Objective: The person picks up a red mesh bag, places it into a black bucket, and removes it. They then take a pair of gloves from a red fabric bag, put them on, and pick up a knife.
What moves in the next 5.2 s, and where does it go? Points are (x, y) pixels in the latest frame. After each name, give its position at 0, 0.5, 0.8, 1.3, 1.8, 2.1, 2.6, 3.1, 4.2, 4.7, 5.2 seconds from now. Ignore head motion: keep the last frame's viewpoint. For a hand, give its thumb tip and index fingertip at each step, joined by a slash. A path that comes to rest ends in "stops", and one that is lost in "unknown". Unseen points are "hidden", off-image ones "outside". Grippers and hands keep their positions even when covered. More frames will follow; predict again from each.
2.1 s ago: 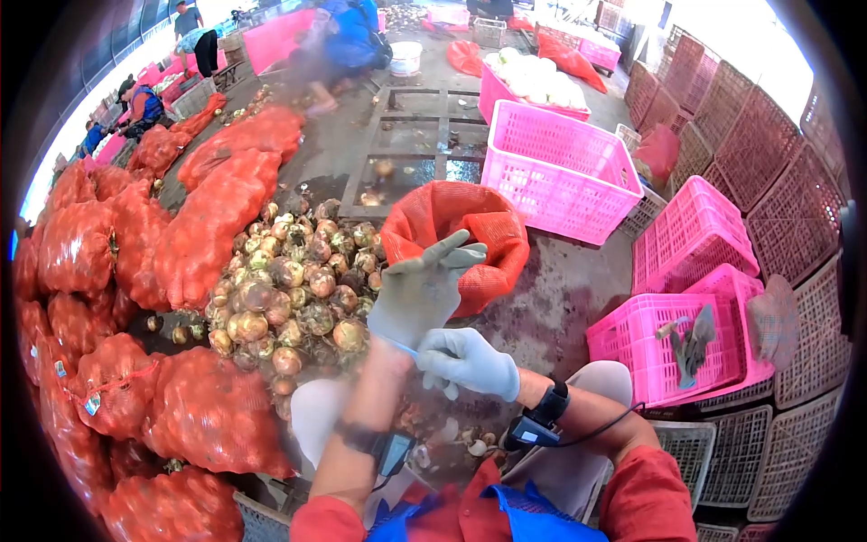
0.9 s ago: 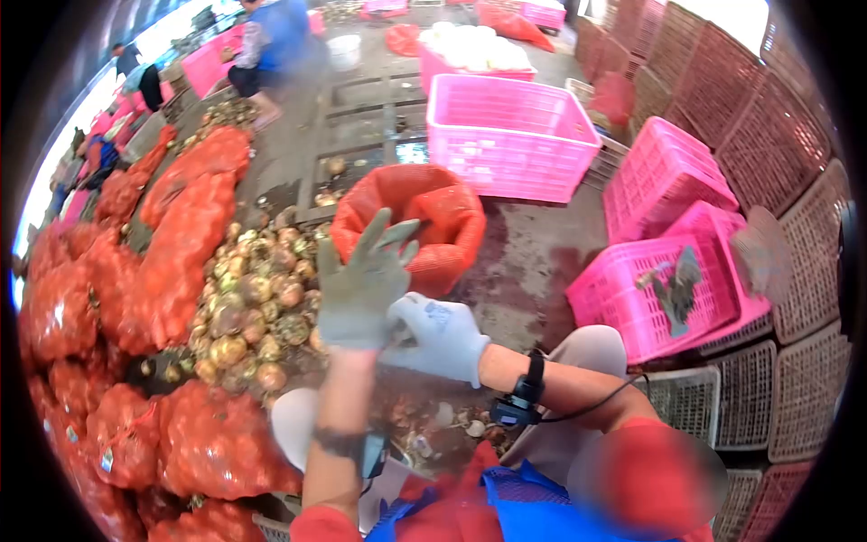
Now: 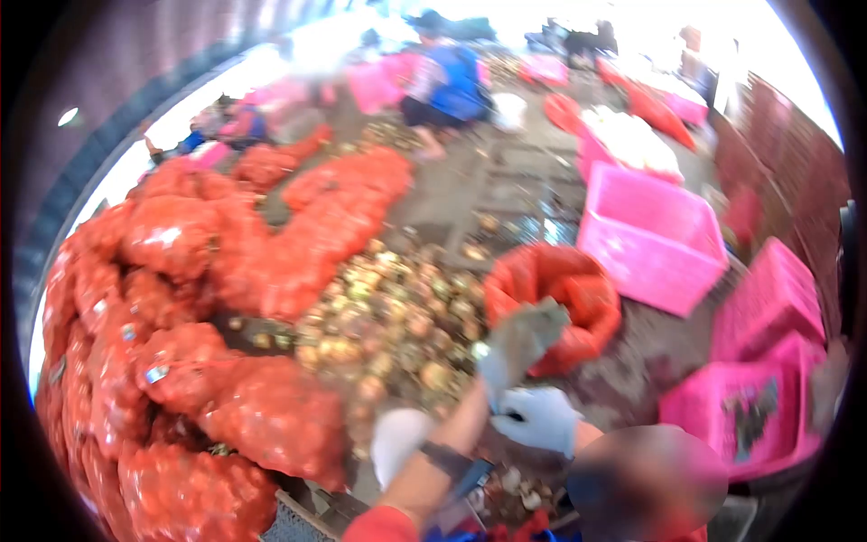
left hand: (544, 324)/(554, 306) (533, 364)/(534, 356) (529, 351)/(527, 358) (523, 341)/(520, 356) (522, 348)/(520, 358) (521, 349)/(518, 355) (542, 352)/(544, 330) (467, 301)/(525, 279) (468, 309)/(518, 291) (485, 312)/(535, 299) (483, 322)/(528, 304)
right hand: (499, 418)/(506, 410) (527, 387)/(537, 370) (517, 394)/(526, 381) (519, 394)/(528, 380) (525, 392)/(527, 380) (524, 395)/(530, 384) (505, 413)/(506, 414) (519, 386)/(516, 378) (502, 408)/(509, 417) (522, 376)/(521, 399) (520, 384)/(520, 409)

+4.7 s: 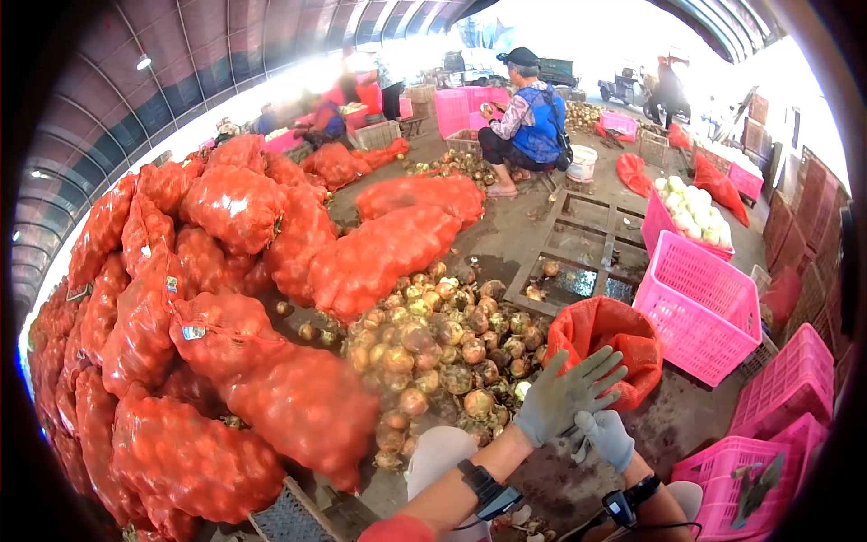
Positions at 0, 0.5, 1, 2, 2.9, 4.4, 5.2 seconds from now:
left hand: (566, 348)/(609, 343) (560, 356)/(600, 347) (589, 397)/(606, 372) (579, 393)/(588, 370) (571, 363)/(595, 359) (567, 383)/(569, 371) (561, 363)/(564, 367)
right hand: (580, 411)/(571, 433) (576, 418)/(569, 442) (595, 409)/(586, 416) (589, 415)/(595, 384) (584, 430)/(584, 414) (555, 432)/(563, 424) (688, 536)/(687, 521)

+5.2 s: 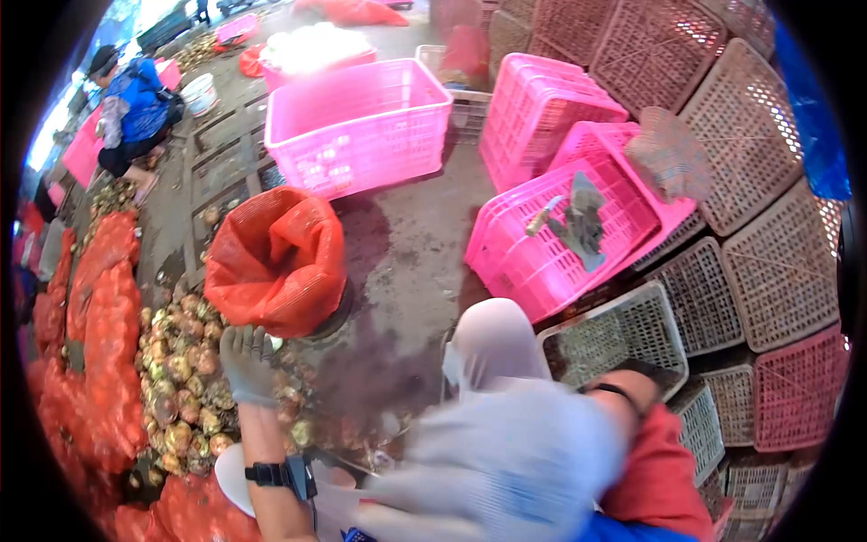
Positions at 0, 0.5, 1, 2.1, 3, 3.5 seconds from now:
small knife with wooden handle: (542, 217) (542, 217) (521, 221) (353, 291) (136, 410) (168, 378)
left hand: (224, 326)/(237, 319) (175, 335)/(191, 316) (138, 391)/(155, 348) (342, 333)/(373, 305) (145, 408)/(160, 387) (159, 371)/(175, 360)
right hand: (430, 512)/(414, 478) (552, 536)/(558, 510) (518, 215)/(530, 206) (397, 337)/(388, 292) (399, 496)/(424, 499) (365, 521)/(375, 528)

